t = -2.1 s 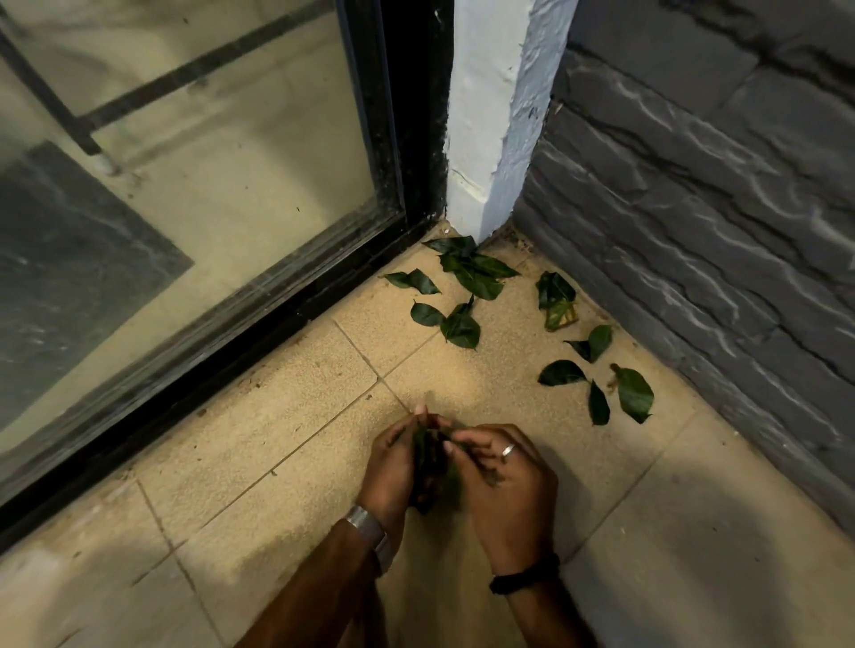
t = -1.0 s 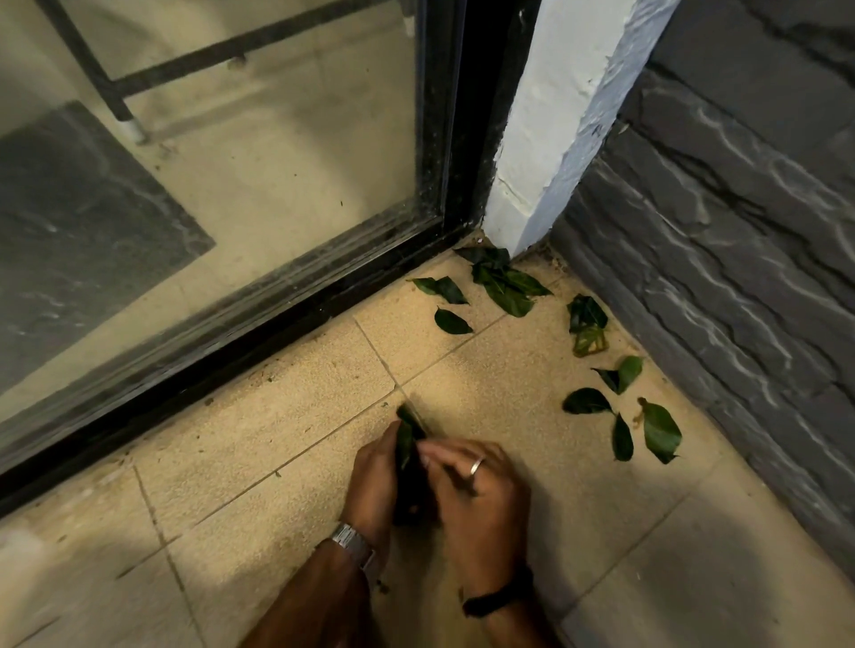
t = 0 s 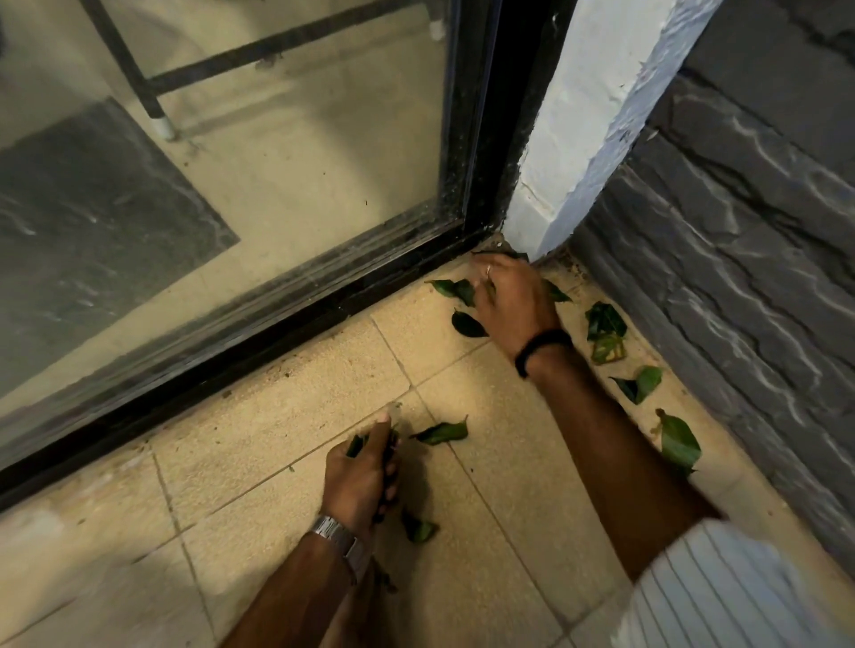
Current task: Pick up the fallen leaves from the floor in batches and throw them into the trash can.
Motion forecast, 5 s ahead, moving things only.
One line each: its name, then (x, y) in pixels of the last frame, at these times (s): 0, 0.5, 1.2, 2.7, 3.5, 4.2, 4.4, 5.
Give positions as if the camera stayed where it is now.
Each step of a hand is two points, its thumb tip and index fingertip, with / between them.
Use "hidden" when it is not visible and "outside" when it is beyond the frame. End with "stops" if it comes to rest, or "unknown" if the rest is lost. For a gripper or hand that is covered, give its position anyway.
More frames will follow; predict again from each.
bunch of green leaves: (379, 470) (403, 489) (382, 492) (440, 526) (476, 566) (465, 554) (465, 555) (441, 547)
left hand: (386, 412)/(400, 447) (399, 427)/(428, 455) (387, 433)/(397, 470) (453, 451)/(448, 507) (493, 495)/(491, 549) (482, 487)/(475, 537) (487, 486)/(496, 523) (449, 477)/(454, 530)
right hand: (480, 280)/(474, 261) (435, 458)/(431, 431) (455, 431)/(447, 412) (628, 413)/(621, 393) (621, 487)/(611, 463) (595, 466)/(585, 448) (610, 473)/(615, 455) (572, 435)/(558, 412)

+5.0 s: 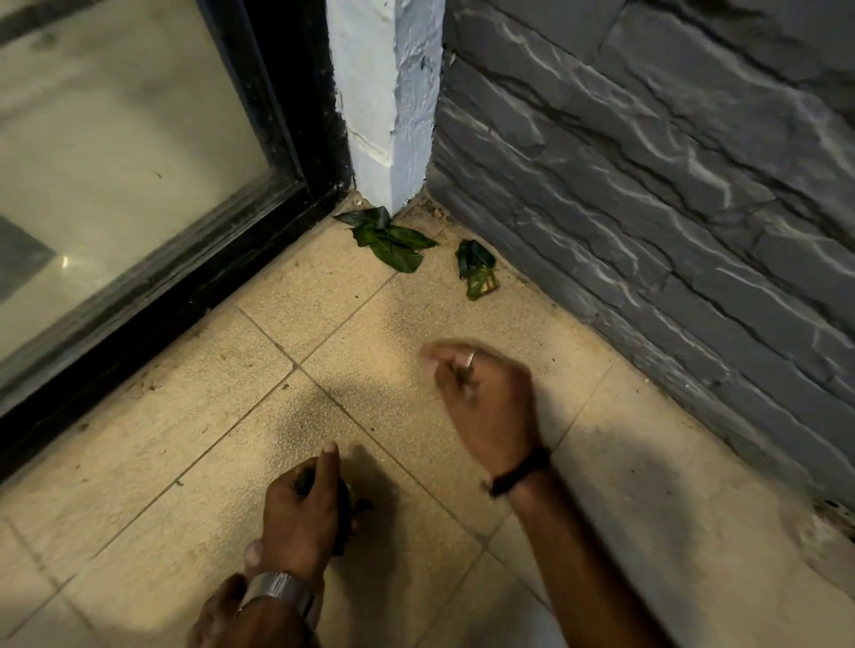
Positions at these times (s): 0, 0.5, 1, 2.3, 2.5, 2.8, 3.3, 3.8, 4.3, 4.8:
bunch of green leaves: (339, 508) (311, 503) (312, 504) (347, 525) (344, 506) (341, 506) (327, 496) (314, 491) (364, 500) (330, 495)
left hand: (335, 440)/(351, 488) (310, 436)/(324, 479) (314, 436)/(331, 472) (357, 442)/(371, 488) (346, 439)/(361, 483) (343, 438)/(358, 482) (331, 428)/(340, 470) (307, 425)/(336, 431) (360, 427)/(383, 472) (329, 434)/(350, 471)
right hand: (441, 367)/(424, 349) (487, 271)/(478, 251) (434, 328)/(420, 309) (379, 500)/(352, 492) (495, 423)/(492, 394) (517, 387)/(511, 379) (403, 270)/(399, 267) (383, 422)/(387, 383) (372, 493)/(354, 479) (464, 343)/(456, 338)

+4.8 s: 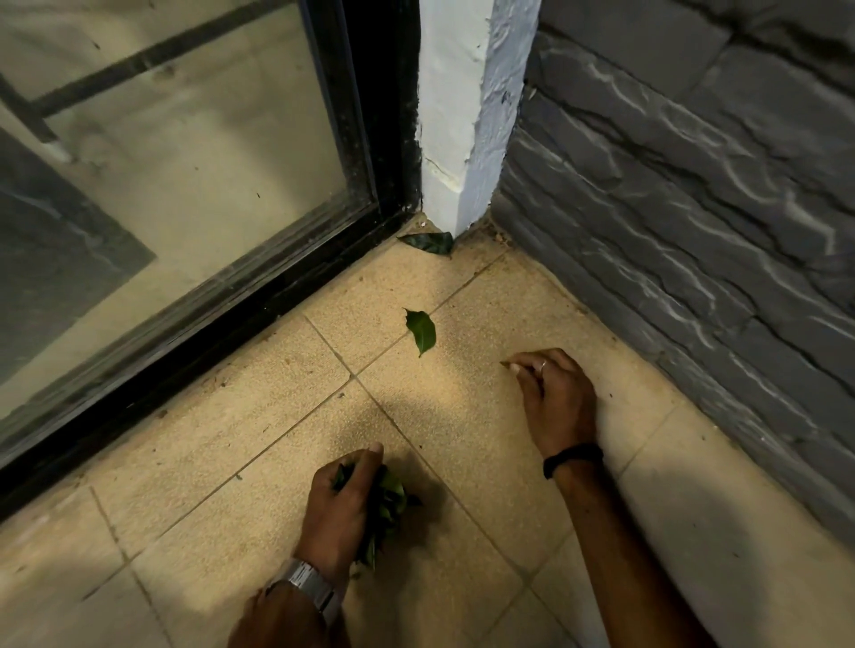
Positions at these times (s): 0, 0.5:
bunch of green leaves: (379, 508) (355, 502)
left hand: (383, 447)/(399, 486) (357, 437)/(373, 479)
right hand: (519, 369)/(511, 362) (427, 256)/(422, 251)

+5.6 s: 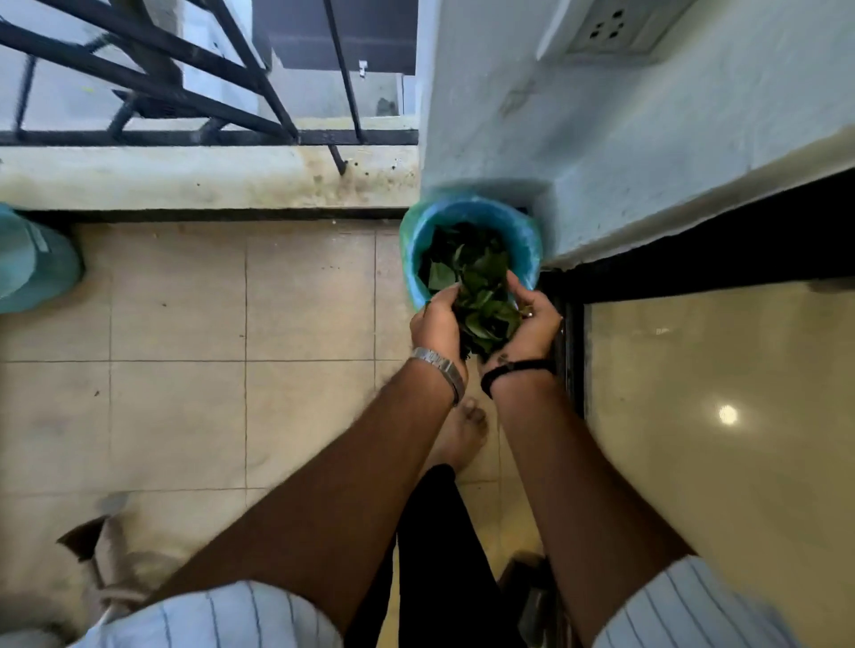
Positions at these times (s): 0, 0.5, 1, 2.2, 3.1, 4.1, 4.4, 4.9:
bunch of green leaves: (481, 305) (469, 258) (468, 256) (457, 266) stops
left hand: (465, 289)/(465, 292) (451, 260)/(456, 272) (457, 287)/(451, 239) (439, 278)/(416, 236) (468, 334)/(467, 345) (402, 265)/(405, 280) (387, 263)/(399, 280) (415, 238)/(400, 214)

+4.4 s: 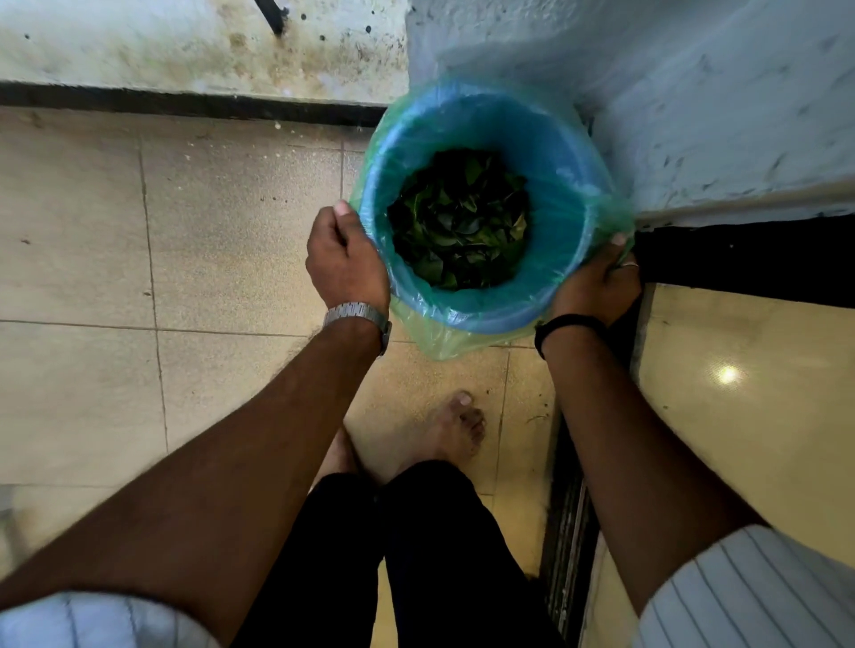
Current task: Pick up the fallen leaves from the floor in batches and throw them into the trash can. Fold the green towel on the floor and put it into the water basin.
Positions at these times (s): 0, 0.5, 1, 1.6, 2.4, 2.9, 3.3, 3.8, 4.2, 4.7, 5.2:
left hand: (338, 207)/(358, 240) (385, 163)/(359, 112) (425, 281)/(407, 167) unknown
right hand: (622, 239)/(604, 241) (638, 224)/(651, 196) (483, 247)/(533, 168) outside unknown

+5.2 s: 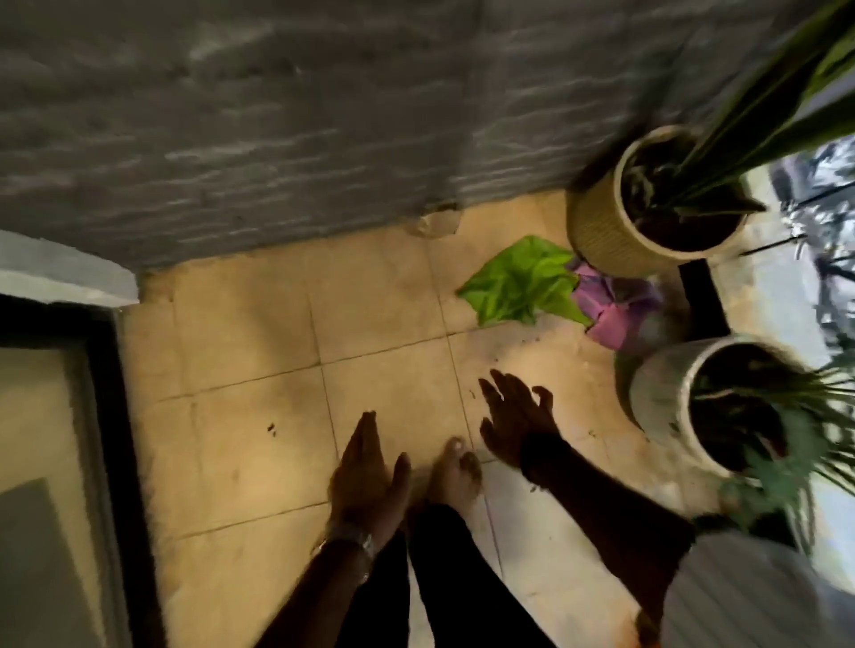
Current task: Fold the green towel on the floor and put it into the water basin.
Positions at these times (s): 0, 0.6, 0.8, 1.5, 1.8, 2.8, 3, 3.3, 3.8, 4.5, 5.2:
green towel: (525, 283) (525, 283) (515, 297) outside hidden hidden hidden hidden hidden hidden hidden
left hand: (402, 448)/(366, 404) (395, 421)/(387, 406) (390, 413)/(380, 392) outside/(216, 552) unknown
right hand: (487, 417)/(487, 375) (485, 331)/(490, 323) (483, 339)/(488, 331) outside unknown

